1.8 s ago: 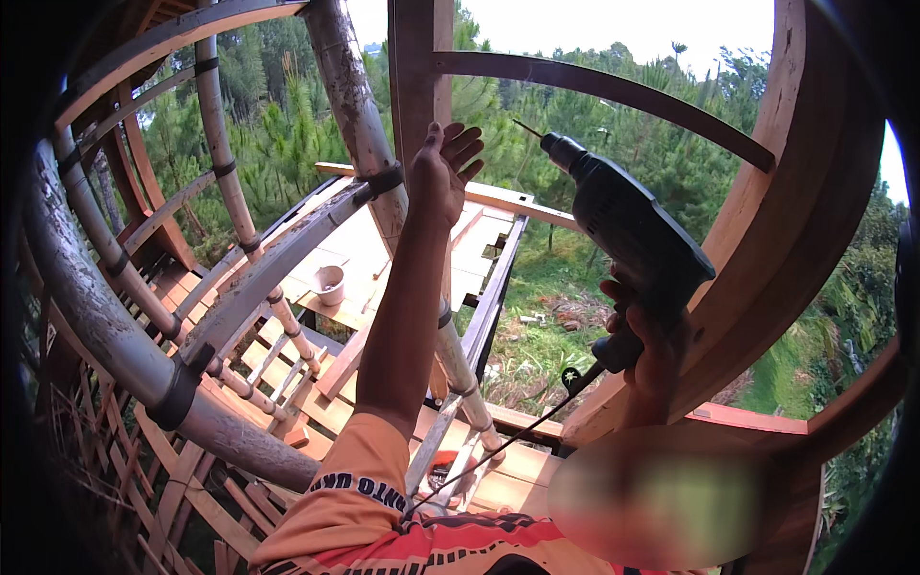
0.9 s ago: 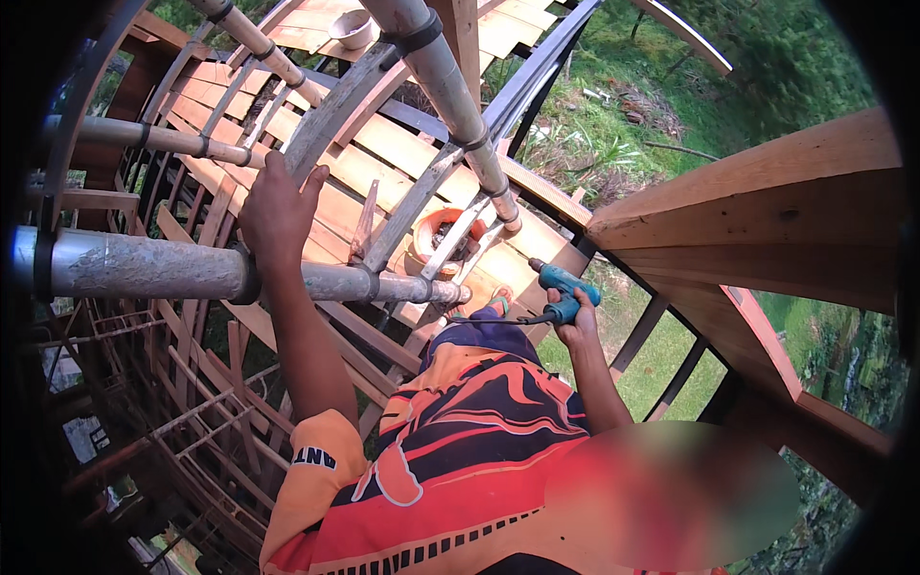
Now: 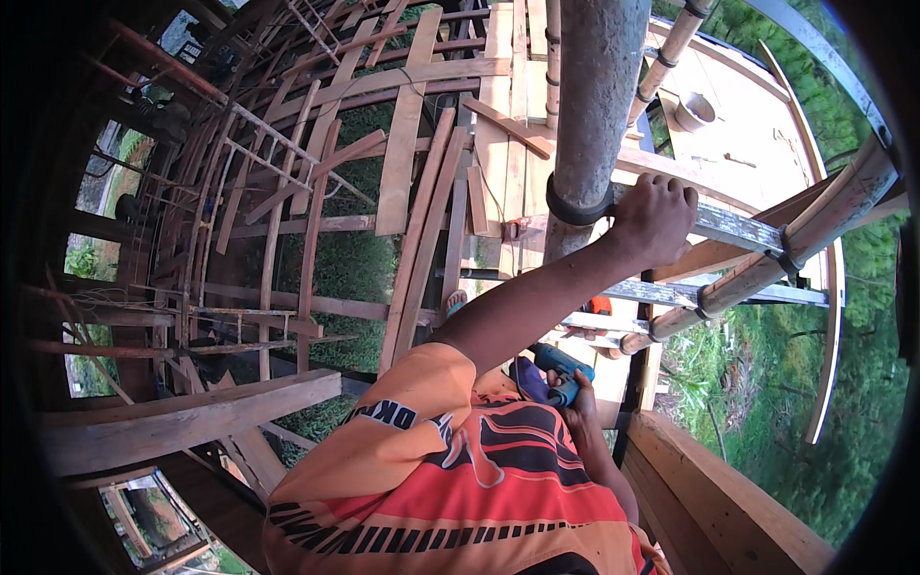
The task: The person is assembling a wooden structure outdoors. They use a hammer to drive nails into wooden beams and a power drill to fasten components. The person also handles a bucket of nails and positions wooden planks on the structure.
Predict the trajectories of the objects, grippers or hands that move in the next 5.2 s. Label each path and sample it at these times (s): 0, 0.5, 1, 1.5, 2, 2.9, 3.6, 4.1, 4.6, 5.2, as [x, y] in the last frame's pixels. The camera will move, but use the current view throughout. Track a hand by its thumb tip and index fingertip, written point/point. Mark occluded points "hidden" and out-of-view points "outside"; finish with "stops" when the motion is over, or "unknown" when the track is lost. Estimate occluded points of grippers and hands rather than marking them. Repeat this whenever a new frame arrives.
teal corded power drill: [562, 368] [520, 309] [484, 259] [534, 233] [542, 240] stops
left hand: [685, 247]/[677, 201] [677, 276]/[671, 230] [486, 299]/[490, 305] [444, 278]/[445, 293] [470, 290]/[459, 305] [473, 295]/[466, 308] [471, 299]/[465, 308] [467, 294]/[466, 304] stops
right hand: [579, 370]/[557, 369] [542, 329]/[525, 334] [505, 270]/[485, 275] [535, 241]/[536, 244] [545, 254]/[540, 248] [523, 301]/[528, 303] [572, 330]/[577, 330] [575, 316]/[574, 321] stops

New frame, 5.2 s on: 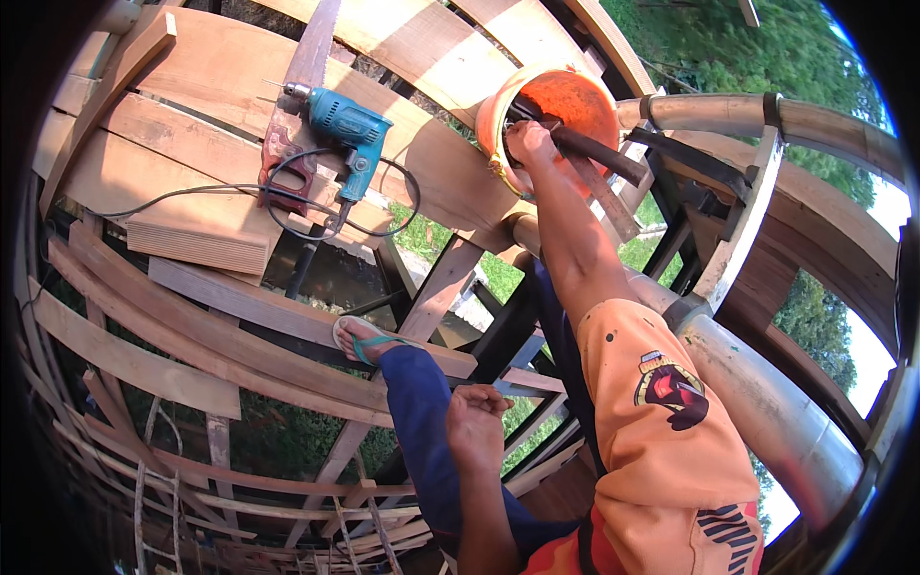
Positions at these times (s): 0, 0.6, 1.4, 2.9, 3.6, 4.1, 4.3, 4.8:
right hand: [515, 131]/[515, 130] [508, 121]/[515, 121] [560, 148]/[567, 135] outside unknown

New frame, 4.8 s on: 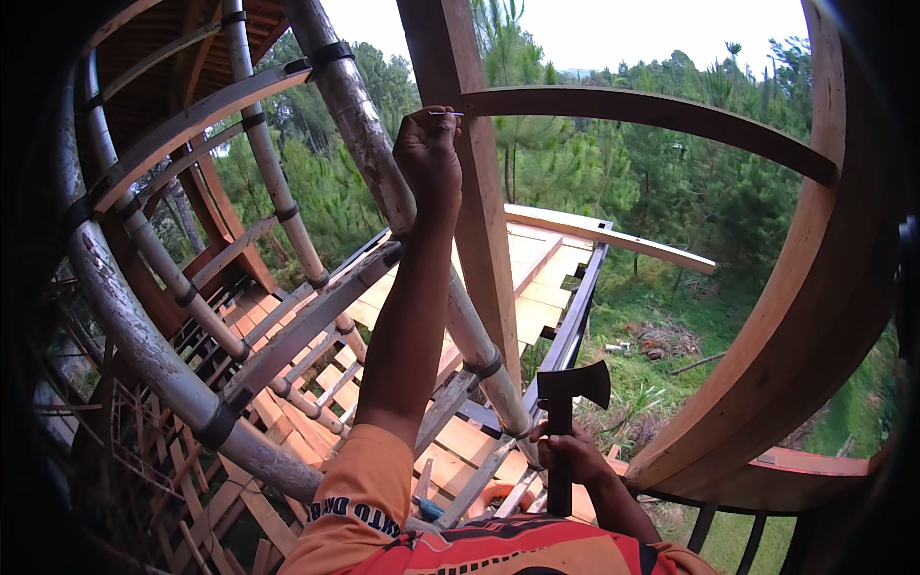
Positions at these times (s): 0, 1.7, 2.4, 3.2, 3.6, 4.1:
hatchet with dark handle: [562, 424] [522, 136] [542, 140] [526, 138] [547, 130] [517, 146]
steel nail: [448, 114] [490, 110] [476, 130] hidden hidden hidden
left hand: [450, 115]/[445, 114] [492, 115]/[487, 102] [491, 127]/[477, 105] [465, 123]/[488, 106] stops
right hand: [552, 444]/[536, 430] [511, 151]/[503, 120] [526, 162]/[523, 135] [525, 167]/[522, 149] [534, 158]/[541, 147] [516, 166]/[525, 158]

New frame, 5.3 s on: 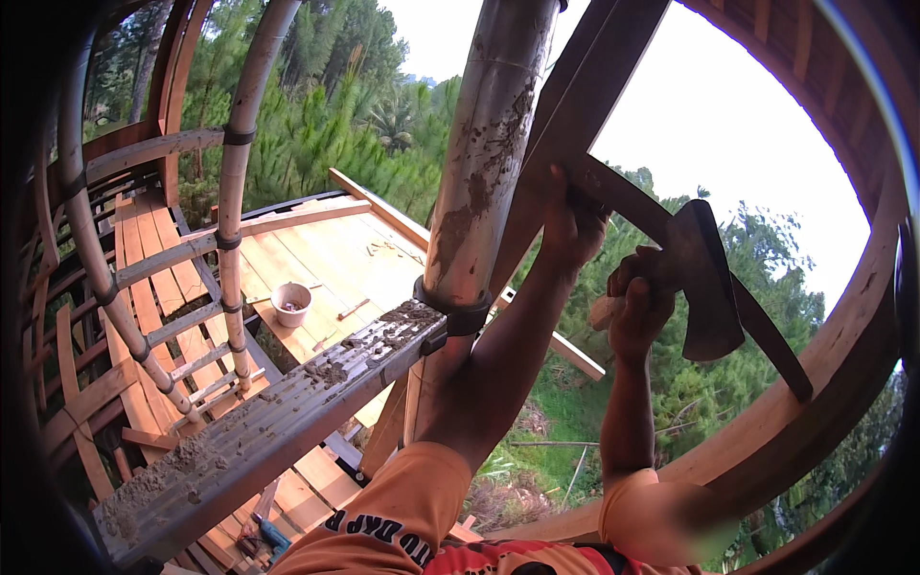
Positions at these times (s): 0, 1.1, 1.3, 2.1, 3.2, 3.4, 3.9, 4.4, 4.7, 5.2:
hatchet with dark handle: [673, 282] [673, 299] [693, 432] [665, 295] [675, 426] [612, 246] [610, 244] [616, 245] [692, 369] [601, 452]
left hand: [546, 172]/[586, 161] [554, 172]/[589, 169] [551, 172]/[588, 169] [553, 174]/[589, 169] [552, 174]/[589, 167] [558, 175]/[595, 166] [555, 174]/[594, 169] [555, 174]/[594, 167] [569, 177]/[608, 174] [529, 445]/[530, 437]
right hand: [639, 285]/[640, 254] [653, 328]/[628, 285] [665, 415]/[659, 337] [645, 313]/[621, 293] [660, 465]/[669, 362] [620, 266]/[601, 274] [618, 265]/[603, 275] [610, 254]/[597, 275] [689, 403]/[650, 363] [596, 460]/[554, 446]

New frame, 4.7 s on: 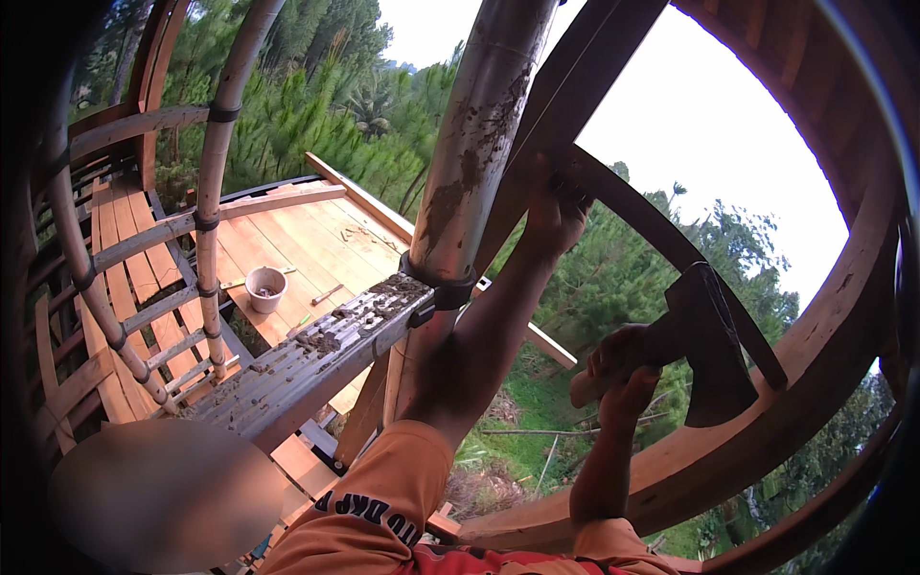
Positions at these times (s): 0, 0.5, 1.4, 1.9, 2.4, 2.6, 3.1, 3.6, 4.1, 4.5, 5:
hatchet with dark handle: [673, 345] [580, 429] [445, 572] outside outside outside outside stops
orange bucket of nails: hidden [333, 538] [333, 538] [333, 538] [333, 538] [339, 549] [364, 562] stops
metal try square with teal handle: hidden hidden hidden hidden [317, 549] [317, 549] [317, 549] [323, 561] [338, 563] stops
left hand: [547, 152]/[587, 151] [506, 422]/[505, 414] outside outside [371, 564]/[353, 554] [363, 574]/[356, 564] outside [368, 565]/[364, 552] [376, 573]/[375, 569] [371, 574]/[363, 574] [352, 563]/[349, 556]
right hand: [671, 378]/[629, 339] [574, 438]/[531, 423] [438, 560]/[429, 569] outside outside outside stops

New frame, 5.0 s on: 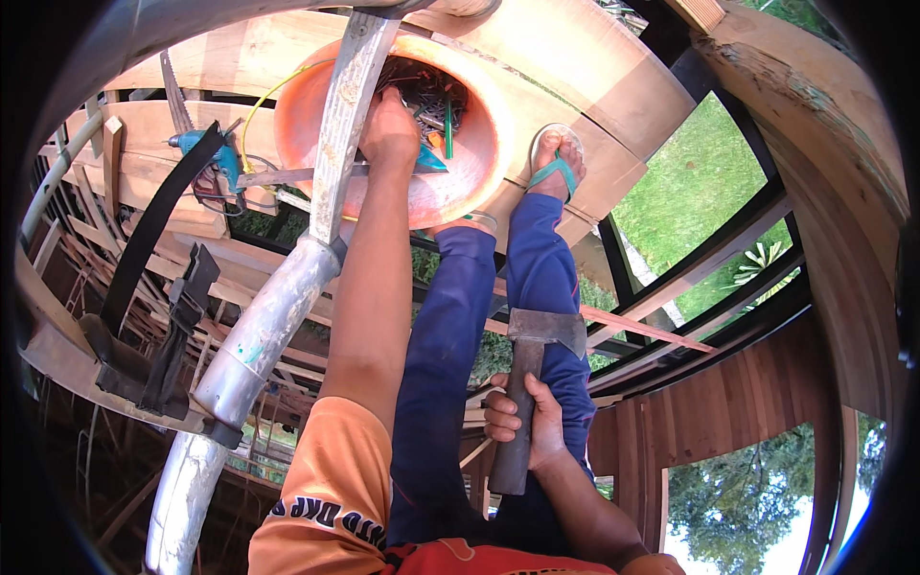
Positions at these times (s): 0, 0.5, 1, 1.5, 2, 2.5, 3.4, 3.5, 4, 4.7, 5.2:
hatchet with dark handle: [525, 384] [526, 383] [526, 382] [525, 382] [524, 382] [523, 384] [528, 385] [530, 384] [536, 385] [691, 431] [823, 396]
steel nail: hidden hidden hidden hidden hidden hidden hidden [441, 154] [426, 175] hidden hidden
left hand: [399, 110]/[392, 91] [398, 126]/[385, 95] [393, 150]/[393, 150] [417, 143]/[418, 140] [416, 154]/[413, 157] [414, 148]/[418, 147] [423, 151]/[429, 150] [434, 149]/[439, 146] [382, 155]/[389, 147] unknown

